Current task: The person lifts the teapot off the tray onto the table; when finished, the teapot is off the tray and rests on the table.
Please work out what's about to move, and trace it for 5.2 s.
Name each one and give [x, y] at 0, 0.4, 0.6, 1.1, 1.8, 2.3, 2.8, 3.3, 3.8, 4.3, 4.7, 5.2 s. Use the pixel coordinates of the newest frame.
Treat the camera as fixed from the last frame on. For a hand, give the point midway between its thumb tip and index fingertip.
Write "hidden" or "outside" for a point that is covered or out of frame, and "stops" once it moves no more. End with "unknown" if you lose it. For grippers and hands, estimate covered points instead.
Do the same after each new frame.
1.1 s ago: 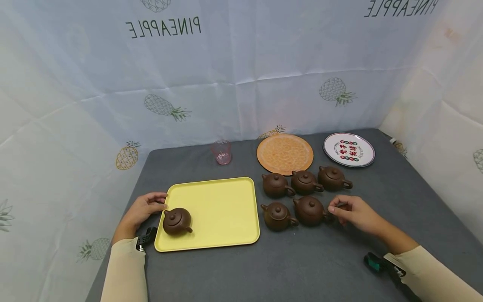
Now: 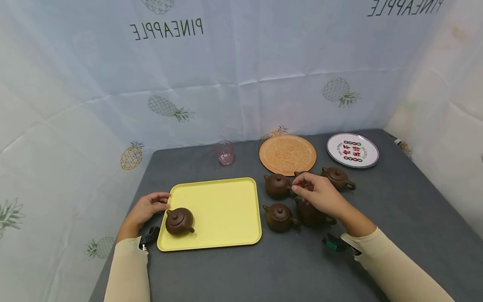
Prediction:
brown clay teapot: [180, 221] [180, 221] [180, 221] [180, 221] [179, 221] [179, 220] [180, 220] [182, 218] [193, 209] [219, 200] [242, 195] [273, 187]
right hand: [293, 189] [268, 193] [246, 201] [198, 225] [186, 229] [187, 223] [189, 221] [191, 220] [204, 211] [232, 202] [255, 197] [288, 189]

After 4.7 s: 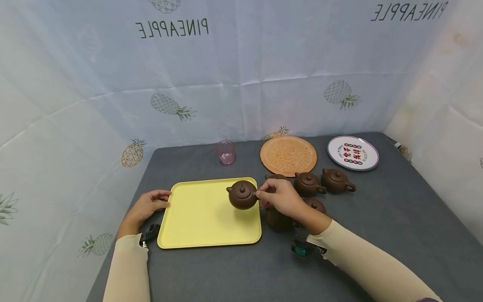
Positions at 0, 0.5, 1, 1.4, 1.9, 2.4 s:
brown clay teapot: [243, 195] [274, 187] [309, 186] [333, 195] [343, 204] [348, 212]
right hand: [257, 196] [290, 189] [329, 190] [353, 201] [365, 210] [368, 217]

